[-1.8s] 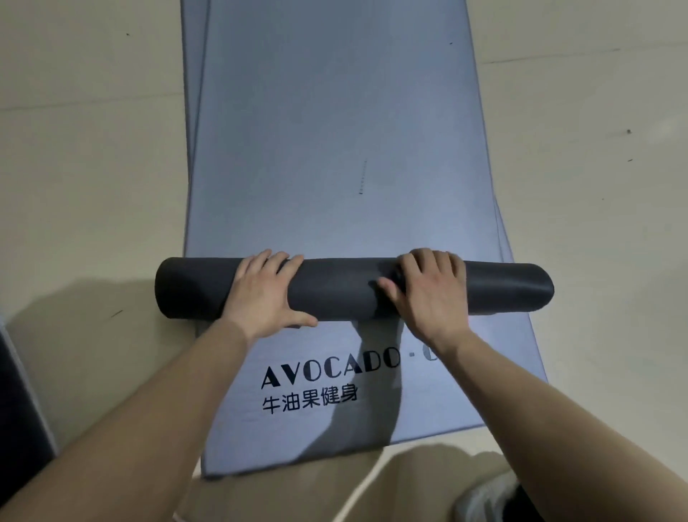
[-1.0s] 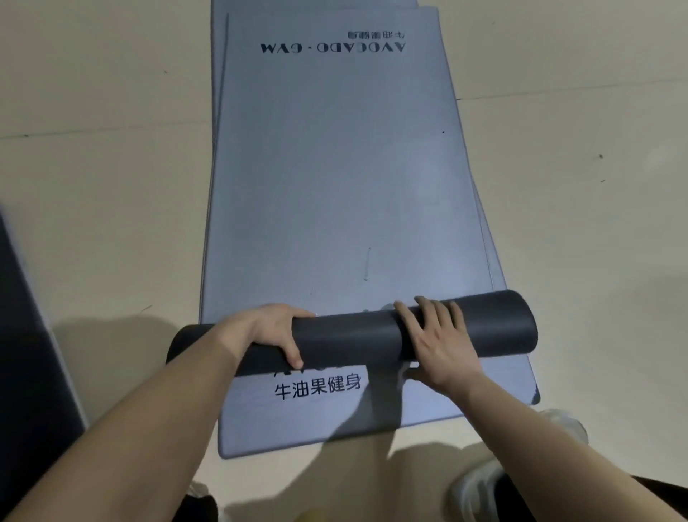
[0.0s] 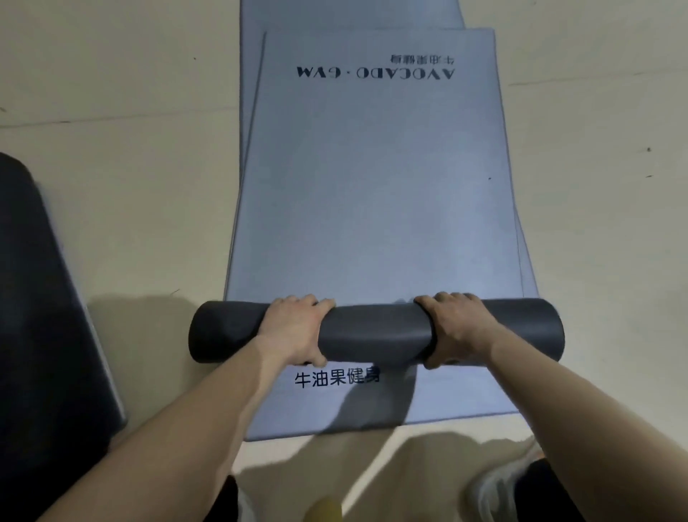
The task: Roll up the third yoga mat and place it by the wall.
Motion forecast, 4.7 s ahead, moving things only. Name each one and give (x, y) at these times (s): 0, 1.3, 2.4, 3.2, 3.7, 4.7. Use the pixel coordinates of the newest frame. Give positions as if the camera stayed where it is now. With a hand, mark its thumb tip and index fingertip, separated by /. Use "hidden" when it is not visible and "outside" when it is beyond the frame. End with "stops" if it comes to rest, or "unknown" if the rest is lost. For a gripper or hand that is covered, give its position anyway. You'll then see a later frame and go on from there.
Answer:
grey-blue yoga mat with black underside and printed logo: (374, 269) (385, 300) (384, 274) (382, 271) (375, 296) (286, 279)
left hand: (324, 368)/(332, 308) (332, 390)/(345, 328) (344, 337)/(334, 277) (363, 304)/(336, 236) (341, 347)/(340, 270) (261, 282)/(224, 279)
right hand: (421, 361)/(414, 294) (426, 412)/(429, 322) (453, 341)/(440, 269) (433, 350)/(432, 257) (420, 346)/(409, 265) (289, 321)/(324, 279)

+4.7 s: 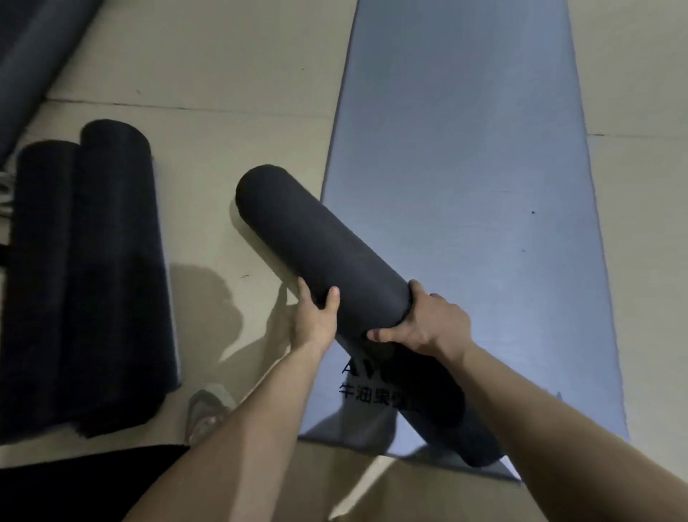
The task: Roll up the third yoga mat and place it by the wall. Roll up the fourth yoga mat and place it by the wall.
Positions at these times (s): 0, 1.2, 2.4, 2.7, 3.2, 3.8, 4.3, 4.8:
grey-blue yoga mat with black underside and printed logo: (353, 288) (194, 247) stops
grey-blue yoga mat with black underside and metal eyelets: (468, 183) (468, 183) (462, 235) (454, 254) (456, 247) (455, 241) (448, 258) (446, 234)
left hand: (335, 287)/(298, 275) (332, 331)/(332, 305) (397, 379)/(404, 358) (391, 407)/(393, 366) (417, 338)/(409, 317) (426, 331)/(419, 288) (410, 351)/(404, 325) (407, 313)/(411, 256)
right hand: (357, 331)/(394, 298) (375, 346)/(382, 317) (485, 401)/(492, 384) (506, 417)/(494, 372) (481, 341)/(507, 342) (478, 335)/(491, 297) (453, 400)/(474, 339) (497, 330)/(491, 278)

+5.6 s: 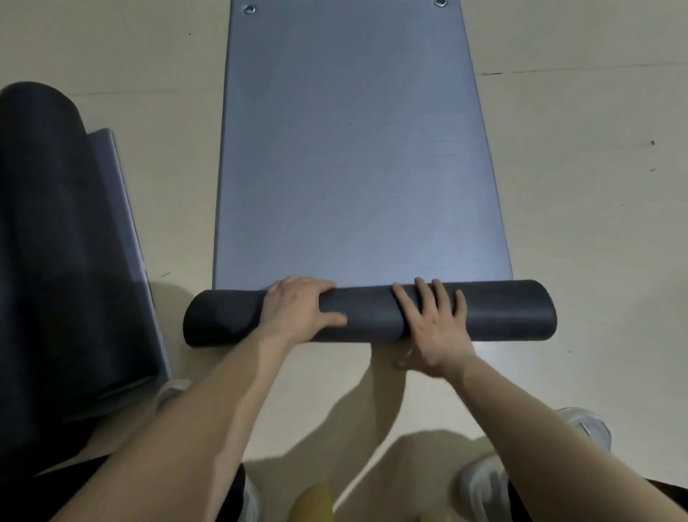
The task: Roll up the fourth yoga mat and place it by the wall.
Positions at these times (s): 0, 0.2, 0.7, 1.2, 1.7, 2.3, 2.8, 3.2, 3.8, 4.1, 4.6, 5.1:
grey-blue yoga mat with black underside and metal eyelets: (363, 226) (365, 217) (361, 204) (364, 234) (364, 200) (360, 248) (363, 200) (362, 275) (362, 246) (367, 221) (358, 292) (361, 251)
left hand: (339, 317)/(327, 283) (349, 321)/(323, 253) (339, 300)/(337, 243) (341, 329)/(319, 274) (334, 290)/(325, 224) (343, 341)/(328, 278) (340, 273)/(322, 201) (336, 353)/(325, 291) (336, 289)/(314, 225) (328, 272)/(317, 200) (328, 357)/(312, 274) (320, 283)/(296, 217)
right hand: (391, 347)/(400, 272) (384, 308)/(400, 254) (408, 294)/(391, 249) (390, 339)/(404, 262) (399, 285)/(391, 224) (387, 335)/(393, 257) (405, 271)/(398, 202) (403, 355)/(396, 275) (394, 323)/(405, 245) (400, 289)/(405, 206) (410, 342)/(395, 267) (383, 280)/(388, 200)

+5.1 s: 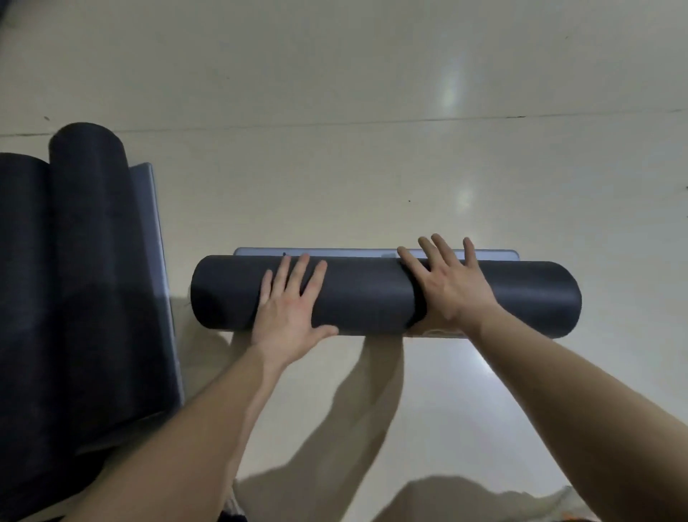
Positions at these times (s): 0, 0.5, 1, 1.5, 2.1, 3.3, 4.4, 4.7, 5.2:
grey-blue yoga mat with black underside and metal eyelets: (382, 294) (380, 272) (372, 266) (372, 266) (364, 271) (296, 319) hidden hidden hidden
left hand: (339, 324)/(318, 258) (265, 252)/(213, 240) (263, 258)/(190, 257) (272, 259)/(190, 248) (316, 263)/(286, 298) (261, 332)/(252, 332) unknown
right hand: (403, 324)/(409, 243) (486, 271)/(560, 250) (478, 258)/(561, 227) (452, 289)/(519, 227) (364, 284)/(383, 245) (279, 350)/(306, 337) unknown

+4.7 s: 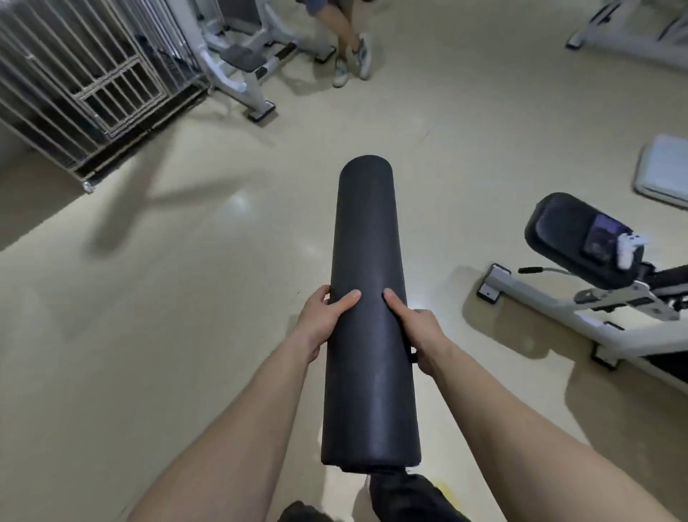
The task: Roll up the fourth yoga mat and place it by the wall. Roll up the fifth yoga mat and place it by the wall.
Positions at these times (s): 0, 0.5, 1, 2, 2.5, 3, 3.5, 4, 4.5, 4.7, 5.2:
grey-blue yoga mat with black underside and metal eyelets: (369, 312) (468, 333) (592, 478) (658, 519) (682, 520) stops
left hand: (366, 291)/(350, 287) (486, 304)/(470, 302) outside/(652, 461) outside (687, 504)/outside outside outside outside outside outside outside
right hand: (388, 288)/(386, 314) (508, 318)/(492, 341) outside outside outside outside outside outside outside outside outside

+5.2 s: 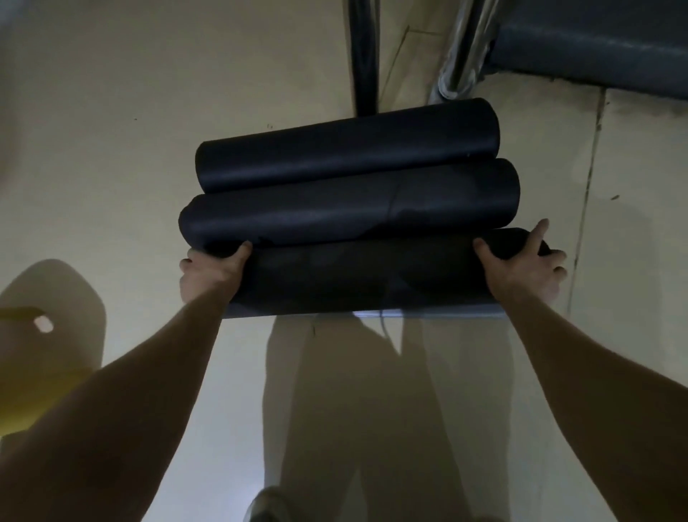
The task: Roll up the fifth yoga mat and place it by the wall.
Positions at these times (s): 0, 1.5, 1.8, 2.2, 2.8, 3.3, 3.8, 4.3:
grey-blue yoga mat with black underside and printed logo: (371, 274) (388, 323) (402, 363) (318, 399) outside outside outside outside
left hand: (249, 244)/(204, 255) (380, 330)/(363, 279) (408, 367)/(392, 344) (105, 475)/(137, 411) unknown
right hand: (477, 243)/(543, 226) (394, 293)/(443, 335) (404, 343)/(479, 355) (101, 443)/(329, 351) unknown

